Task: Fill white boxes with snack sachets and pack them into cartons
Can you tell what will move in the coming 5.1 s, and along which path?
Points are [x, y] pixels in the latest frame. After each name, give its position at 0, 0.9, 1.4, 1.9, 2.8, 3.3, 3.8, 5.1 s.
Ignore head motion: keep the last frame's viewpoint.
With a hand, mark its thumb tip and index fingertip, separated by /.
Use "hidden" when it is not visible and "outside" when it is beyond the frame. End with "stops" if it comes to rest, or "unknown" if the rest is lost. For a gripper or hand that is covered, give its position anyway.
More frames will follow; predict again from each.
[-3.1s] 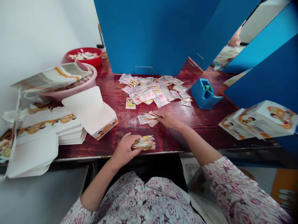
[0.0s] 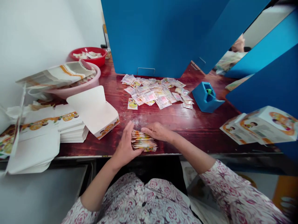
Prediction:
stack of snack sachets: [144, 141] [145, 141] [145, 140] [145, 140] [145, 142] [139, 142] [112, 115] [101, 121]
left hand: [141, 148]/[135, 124] [141, 147]/[140, 131] [141, 147]/[138, 127] [142, 148]/[136, 124] [143, 149]/[137, 125] [115, 134]/[112, 121] [87, 117]/[93, 113] [104, 135]/[105, 124]
right hand: [142, 130]/[147, 137] [142, 128]/[146, 133] [146, 104]/[145, 100] [145, 122]/[144, 127] [139, 136]/[138, 135] [142, 150]/[136, 135] [104, 123]/[107, 111] [161, 111]/[161, 109]

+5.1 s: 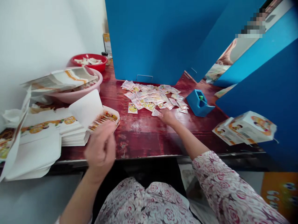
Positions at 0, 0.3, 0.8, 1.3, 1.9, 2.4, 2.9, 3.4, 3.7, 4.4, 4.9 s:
stack of snack sachets: [157, 113] [145, 134] [147, 133] [148, 135] [146, 141] [147, 140] [147, 140] [149, 143] [148, 142] [147, 141] [148, 143]
left hand: [112, 136]/[114, 126] [142, 135]/[145, 125] [143, 134]/[144, 135] [143, 136]/[144, 137] [142, 142]/[144, 134] [142, 144]/[143, 146] [144, 143]/[145, 136] [145, 145]/[146, 143] [144, 145]/[144, 145] [143, 144]/[144, 135] [146, 148]/[148, 136]
right hand: [159, 115]/[159, 113] [146, 132]/[146, 137] [173, 101]/[174, 98] [162, 114]/[160, 115] [159, 120]/[152, 116] [150, 135]/[148, 135] [165, 117]/[162, 114] [164, 116]/[162, 115] [150, 134]/[147, 136] [168, 122]/[165, 121] [157, 128]/[152, 128]

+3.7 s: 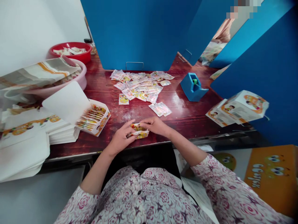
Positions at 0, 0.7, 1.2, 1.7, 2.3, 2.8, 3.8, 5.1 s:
left hand: [135, 135]/[136, 135] [135, 135]/[135, 125] [137, 138]/[139, 126] [137, 136]/[138, 125] [135, 136]/[137, 129] [134, 135]/[139, 131] [134, 135]/[137, 127] [134, 137]/[135, 124]
right hand: [140, 124]/[138, 126] [160, 111]/[158, 109] [148, 117]/[143, 117] [143, 124]/[139, 126] [164, 111]/[162, 108] [140, 113]/[139, 119] [137, 102]/[137, 102] [120, 105]/[120, 100]

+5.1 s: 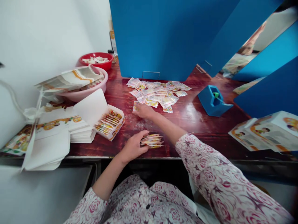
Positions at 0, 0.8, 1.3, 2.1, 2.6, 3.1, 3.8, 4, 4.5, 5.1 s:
pale snack sachet: hidden hidden hidden [179, 111] [179, 111] [179, 111] [179, 111] [179, 111] [171, 115] hidden
left hand: [147, 146]/[149, 133] [147, 146]/[151, 130] [146, 146]/[150, 133] [148, 146]/[146, 126] [148, 147]/[147, 129] [148, 147]/[149, 130] [149, 147]/[145, 124] [149, 148]/[149, 129] [149, 148]/[148, 127] [150, 148]/[146, 125]
right hand: [134, 112]/[134, 107] [156, 135]/[149, 136] [164, 104]/[161, 100] [153, 129]/[155, 136] [159, 119]/[156, 120] [161, 117]/[164, 119] [156, 134]/[154, 140] [167, 114]/[162, 112] [169, 113]/[170, 116] [152, 106]/[150, 106]

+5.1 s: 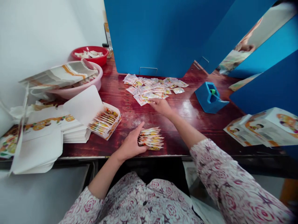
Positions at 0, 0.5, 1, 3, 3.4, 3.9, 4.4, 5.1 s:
white snack box with orange cartoon lid: [104, 121] [104, 121] [104, 121] [125, 128] [124, 127] [131, 129] [133, 131] [139, 135]
stack of snack sachets: [151, 139] [151, 139] [151, 138] [122, 119] [122, 123] [128, 127] [134, 129] [140, 134]
left hand: [147, 147]/[143, 123] [146, 147]/[144, 124] [148, 146]/[140, 120] [112, 120]/[115, 113] [111, 121]/[113, 114] [115, 120]/[119, 117] unknown
right hand: [149, 104]/[147, 103] [157, 108]/[154, 108] unknown

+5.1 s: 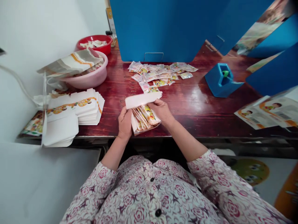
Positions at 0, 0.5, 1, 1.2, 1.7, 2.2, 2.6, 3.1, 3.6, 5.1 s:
white snack box with orange cartoon lid: [144, 117] [148, 121] [147, 113] [147, 112] [147, 111] [147, 111] [147, 111] [147, 112] [147, 109] [151, 106]
left hand: [132, 110]/[133, 106] [136, 128]/[144, 120] [136, 122]/[149, 117] [144, 125]/[148, 115] [147, 123]/[148, 112] [141, 122]/[145, 111] [138, 120]/[145, 112] [138, 122]/[139, 122] [142, 121]/[142, 119] [153, 113]/[154, 114]
right hand: [147, 105]/[147, 103] [157, 123]/[148, 117] [157, 119]/[149, 115] [155, 123]/[149, 112] [153, 122]/[146, 111] [157, 119]/[154, 108] [161, 114]/[158, 115] [162, 117]/[159, 118] [153, 117]/[147, 116] unknown

